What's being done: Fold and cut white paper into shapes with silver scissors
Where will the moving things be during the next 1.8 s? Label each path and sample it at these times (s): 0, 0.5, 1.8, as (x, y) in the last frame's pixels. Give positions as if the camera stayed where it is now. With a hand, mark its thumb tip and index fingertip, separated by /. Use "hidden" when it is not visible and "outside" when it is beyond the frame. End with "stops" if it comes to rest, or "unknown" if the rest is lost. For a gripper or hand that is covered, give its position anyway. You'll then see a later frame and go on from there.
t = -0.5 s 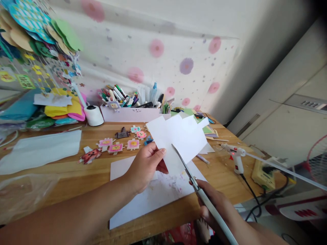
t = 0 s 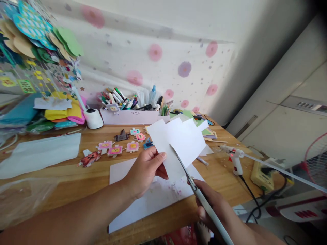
white paper sheet with stepped edge: (177, 144) (175, 148) (153, 124)
left hand: (169, 154)/(167, 159) (173, 160)/(172, 165) (147, 128)/(149, 129)

